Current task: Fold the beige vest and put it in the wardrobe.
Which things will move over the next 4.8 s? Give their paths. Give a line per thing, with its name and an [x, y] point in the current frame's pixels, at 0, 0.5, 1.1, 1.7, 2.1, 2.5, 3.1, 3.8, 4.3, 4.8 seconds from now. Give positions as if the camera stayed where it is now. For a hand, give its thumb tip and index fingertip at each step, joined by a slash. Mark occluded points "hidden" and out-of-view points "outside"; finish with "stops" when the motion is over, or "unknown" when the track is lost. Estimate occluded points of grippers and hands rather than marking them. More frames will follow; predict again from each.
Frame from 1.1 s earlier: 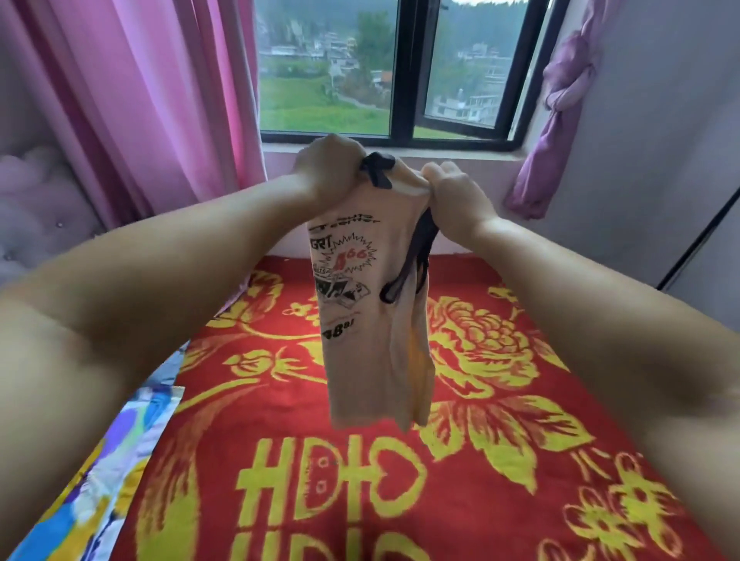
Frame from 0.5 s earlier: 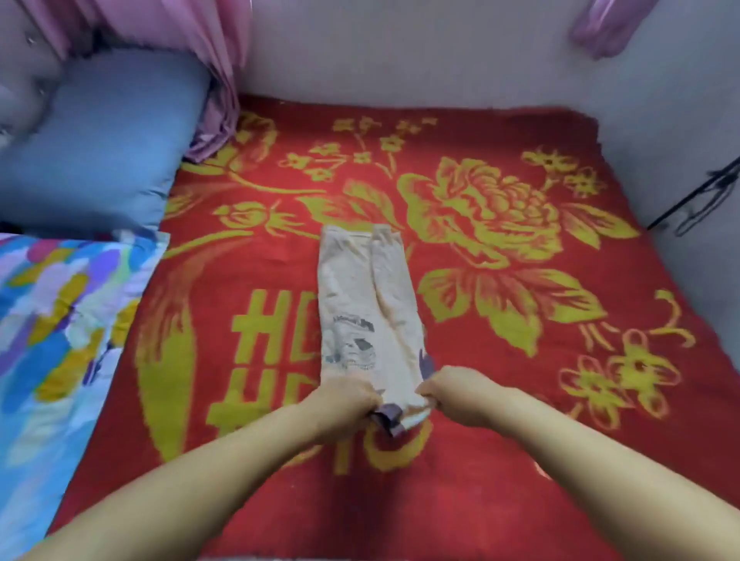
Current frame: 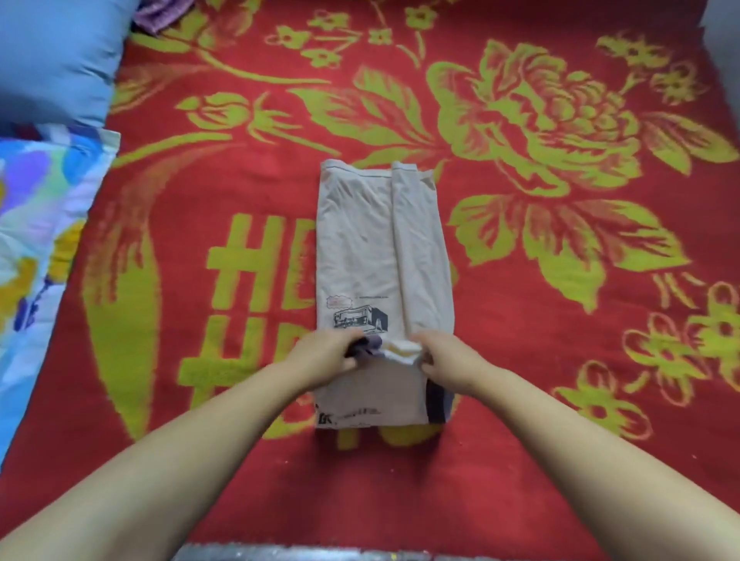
beige vest: [383, 295] [384, 283] [381, 322] [380, 311] [381, 324] [378, 298] [363, 281] hidden hidden hidden
left hand: [360, 355]/[360, 339] [334, 406]/[339, 390] [313, 378]/[319, 373] [321, 375]/[335, 352] [319, 327]/[321, 327] [379, 344]/[369, 290] [310, 293]/[324, 253] unknown
right hand: [423, 357]/[413, 346] [423, 411]/[403, 385] [432, 368]/[419, 371] [433, 378]/[415, 363] [432, 316]/[426, 320] [366, 334]/[369, 290] [415, 278]/[384, 254] unknown

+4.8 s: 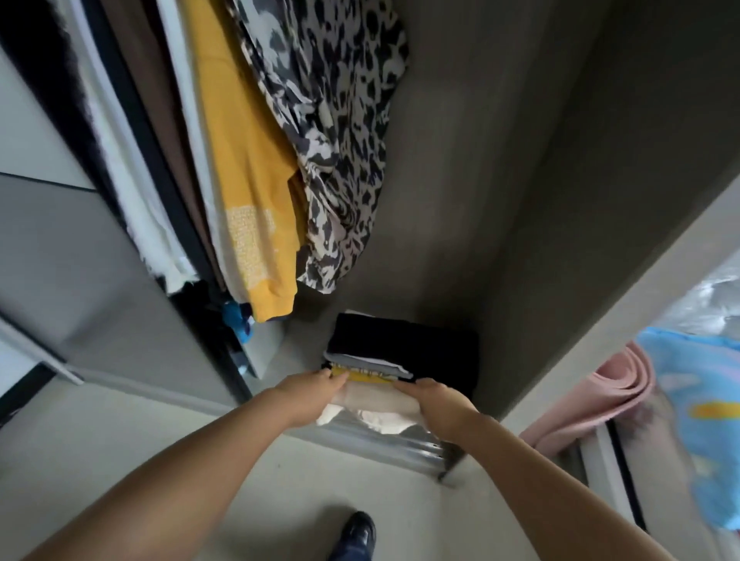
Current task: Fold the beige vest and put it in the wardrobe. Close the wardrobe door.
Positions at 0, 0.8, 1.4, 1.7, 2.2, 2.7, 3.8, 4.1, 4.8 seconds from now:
beige vest: [372, 405] [369, 317] [376, 320] [352, 312] [352, 312] [352, 312] [352, 312] hidden hidden
grey sliding wardrobe door: [81, 254] [81, 254] [81, 254] [81, 254] [81, 254] outside outside outside [310, 12]
left hand: [316, 391]/[347, 363] [349, 318]/[361, 304] [365, 320]/[375, 307] [390, 274]/[402, 260] [253, 155]/[289, 150] outside [183, 16]/outside outside [363, 25]/outside
right hand: [421, 409]/[391, 377] [394, 324]/[380, 309] [396, 325]/[394, 312] [413, 271]/[412, 260] [316, 176]/[318, 161] [7, 72]/[20, 26] [209, 99]/[230, 90] [226, 142]/[239, 79] [337, 111]/[413, 101]

